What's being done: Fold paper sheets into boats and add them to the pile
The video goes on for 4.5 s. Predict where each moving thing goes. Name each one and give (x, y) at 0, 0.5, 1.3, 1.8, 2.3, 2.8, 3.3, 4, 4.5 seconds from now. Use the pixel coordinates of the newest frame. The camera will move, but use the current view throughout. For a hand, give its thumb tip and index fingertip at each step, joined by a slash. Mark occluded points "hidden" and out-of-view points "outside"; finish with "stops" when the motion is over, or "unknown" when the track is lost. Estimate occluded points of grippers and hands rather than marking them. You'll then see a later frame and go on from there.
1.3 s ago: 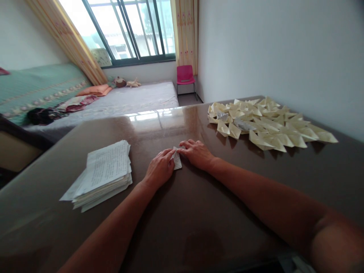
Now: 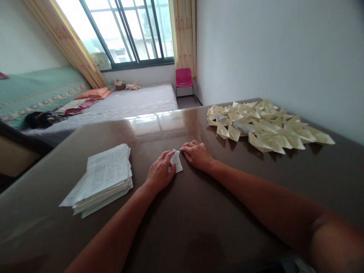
white folded paper boat: (177, 162) (178, 164) (180, 165) (180, 164) (179, 165) (180, 164) (180, 165) (176, 169) (172, 170)
left hand: (174, 165)/(176, 153) (176, 167)/(180, 155) (177, 167)/(181, 155) (176, 166)/(179, 155) (173, 164)/(176, 155) (175, 166)/(182, 160) (174, 168)/(182, 162) (172, 157)/(173, 157) (170, 154)/(170, 159)
right hand: (184, 154)/(181, 153) (181, 153)/(182, 154) (181, 153)/(183, 154) (184, 155)/(178, 154) (185, 157)/(178, 157) (187, 150)/(183, 150) (180, 155)/(180, 155) (171, 155)/(175, 154) (172, 152)/(172, 151)

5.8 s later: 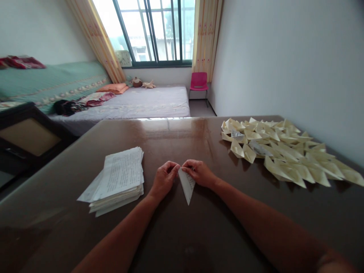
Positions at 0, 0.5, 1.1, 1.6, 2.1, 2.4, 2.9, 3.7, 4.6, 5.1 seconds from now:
white folded paper boat: (187, 184) (186, 173) (183, 173) (185, 176) (184, 172) (185, 173) (185, 174) (186, 172) (185, 174) (185, 175)
left hand: (181, 166)/(179, 170) (185, 170)/(184, 171) (183, 172)/(180, 172) (181, 173)/(181, 168) (176, 174)/(180, 173) (177, 176)/(181, 176) (181, 175)/(182, 176) (181, 179)/(184, 176) (181, 179)/(183, 177) (178, 173)/(180, 172)
right hand: (183, 168)/(183, 172) (187, 160)/(186, 164) (184, 163)/(182, 160) (187, 170)/(180, 162) (194, 170)/(187, 172) (196, 172)/(187, 175) (187, 170)/(181, 167) (193, 164)/(190, 162) (190, 177)/(187, 176) (185, 168)/(186, 165)

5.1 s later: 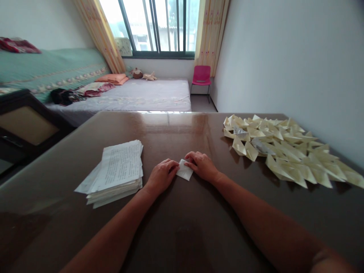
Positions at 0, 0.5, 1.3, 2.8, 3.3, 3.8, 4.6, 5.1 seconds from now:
white folded paper boat: (185, 171) (185, 171) (185, 169) (182, 160) (186, 168) (184, 164) stops
left hand: (178, 168)/(180, 168) (179, 167)/(181, 164) (171, 177)/(179, 174) (180, 166)/(178, 159) (180, 171)/(184, 171) (177, 165)/(179, 161) (177, 166)/(182, 160) (175, 172)/(182, 168)
right hand: (185, 164)/(186, 161) (185, 163)/(188, 162) (191, 165)/(193, 163) (186, 165)/(187, 163) (191, 174)/(187, 170) (190, 163)/(189, 162) (192, 163)/(189, 164) (192, 171)/(187, 166)

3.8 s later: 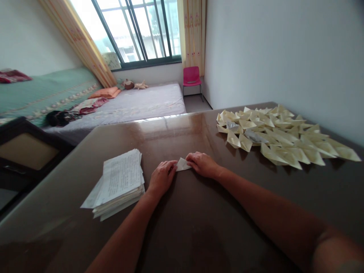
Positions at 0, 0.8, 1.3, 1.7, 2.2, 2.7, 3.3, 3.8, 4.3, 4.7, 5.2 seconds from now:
left hand: (176, 167)/(178, 163) (176, 168)/(180, 162) (174, 174)/(181, 169) (173, 177)/(178, 172) (173, 173)/(178, 171) (175, 168)/(175, 162) (178, 169)/(179, 159) (177, 170)/(178, 156) (174, 170)/(175, 165) (175, 171)/(179, 171) (181, 173)/(180, 170)
right hand: (188, 163)/(188, 162) (190, 163)/(188, 164) (191, 171)/(185, 167) (195, 175)/(194, 177) (184, 168)/(181, 160) (181, 169)/(178, 161) (181, 171)/(177, 164) (182, 169)/(177, 165) (186, 167)/(183, 163) (189, 168)/(185, 168) (185, 169)/(185, 168)

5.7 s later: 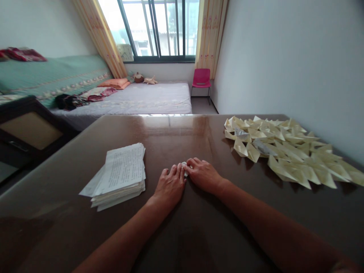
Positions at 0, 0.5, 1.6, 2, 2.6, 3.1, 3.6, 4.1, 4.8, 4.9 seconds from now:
white folded paper boat: (185, 168) (186, 168) (184, 167) (184, 168) (184, 169) (184, 164) (184, 156) (183, 161) stops
left hand: (184, 179)/(185, 168) (181, 178)/(185, 170) (180, 167)/(183, 165) (179, 167)/(183, 166) (180, 168)/(182, 169) (174, 163)/(177, 162) (173, 160)/(173, 156) (180, 169)/(181, 165) (180, 166)/(178, 168) (180, 165)/(178, 167)
right hand: (188, 174)/(183, 169) (189, 186)/(182, 175) (186, 167)/(184, 167) (186, 168)/(183, 169) (188, 167)/(186, 170) (192, 157)/(191, 160) (198, 150)/(199, 152) (195, 155)/(195, 156) (186, 165)/(188, 160) (186, 164)/(189, 162)

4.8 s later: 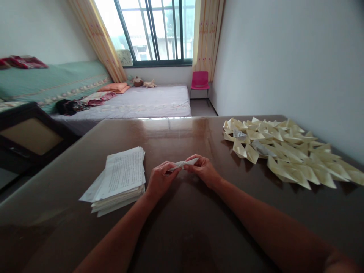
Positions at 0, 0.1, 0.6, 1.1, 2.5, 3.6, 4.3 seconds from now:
white folded paper boat: (183, 165) (182, 165) (180, 162) (182, 167) (185, 169) (184, 172) (189, 174)
left hand: (180, 169)/(178, 171) (180, 168)/(178, 170) (177, 167)/(176, 169) (179, 171)/(180, 173) (179, 173)/(183, 168) (179, 177)/(183, 178) (183, 179)/(186, 178)
right hand: (185, 168)/(188, 164) (186, 168)/(188, 165) (190, 169)/(189, 157) (189, 168)/(189, 169) (189, 168)/(189, 169) (189, 172)/(187, 172) (193, 173)/(195, 172)

